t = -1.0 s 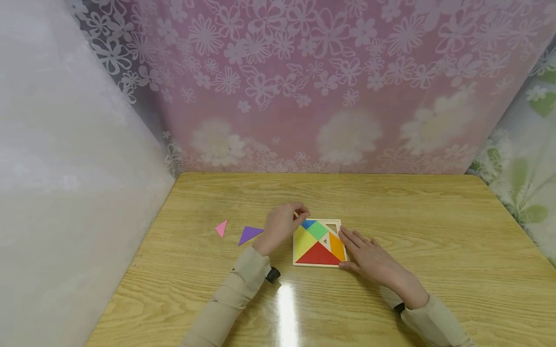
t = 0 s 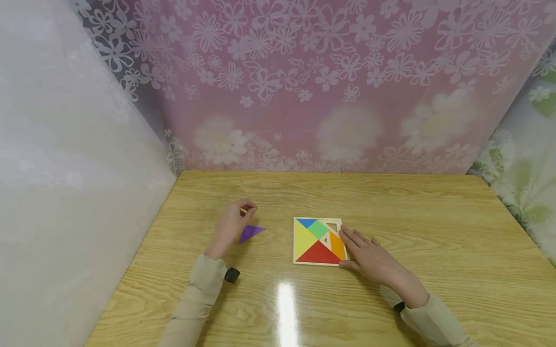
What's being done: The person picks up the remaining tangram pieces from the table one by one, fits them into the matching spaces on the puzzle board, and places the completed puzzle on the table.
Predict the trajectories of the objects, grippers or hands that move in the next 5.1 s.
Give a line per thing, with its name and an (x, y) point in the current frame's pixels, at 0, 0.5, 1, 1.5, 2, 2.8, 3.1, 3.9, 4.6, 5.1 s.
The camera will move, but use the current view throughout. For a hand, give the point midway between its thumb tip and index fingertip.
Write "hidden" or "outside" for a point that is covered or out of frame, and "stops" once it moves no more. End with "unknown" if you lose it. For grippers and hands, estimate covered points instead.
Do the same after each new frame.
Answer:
small pink triangle piece: (224, 225) (224, 225) (224, 224) (222, 223) (227, 222) (243, 219) (250, 219) (277, 221) (305, 229) (320, 233)
left hand: (263, 210) (238, 214) (231, 222) (230, 220) (234, 216) (252, 213) (259, 213) (285, 214) (313, 220) (330, 225)

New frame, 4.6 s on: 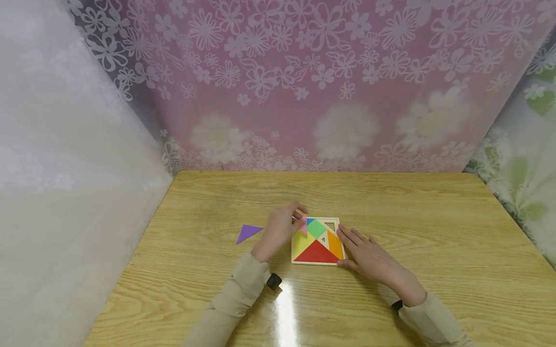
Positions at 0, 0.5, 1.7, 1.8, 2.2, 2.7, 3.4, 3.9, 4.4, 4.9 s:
small pink triangle piece: (304, 227) (319, 230) (325, 237) stops
left hand: (311, 217) (328, 222) (332, 225) (330, 222) (316, 214) (286, 209) (255, 219) (254, 230) (254, 228) (254, 221)

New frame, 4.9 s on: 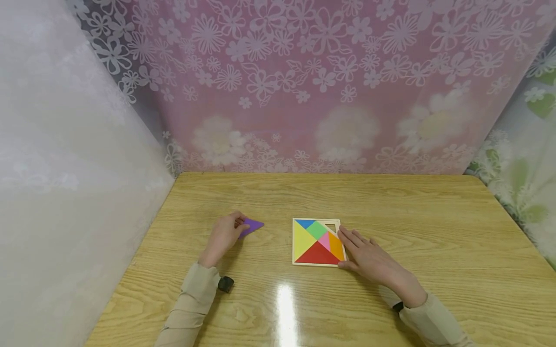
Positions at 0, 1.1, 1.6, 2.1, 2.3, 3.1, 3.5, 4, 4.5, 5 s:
purple triangle piece: (250, 226) (271, 212) (286, 210) (301, 211) (308, 211) (328, 222) (331, 225) stops
left hand: (255, 223) (274, 208) (286, 207) (300, 206) (307, 206) (328, 216) (332, 222) (335, 223) (323, 215) (304, 227)

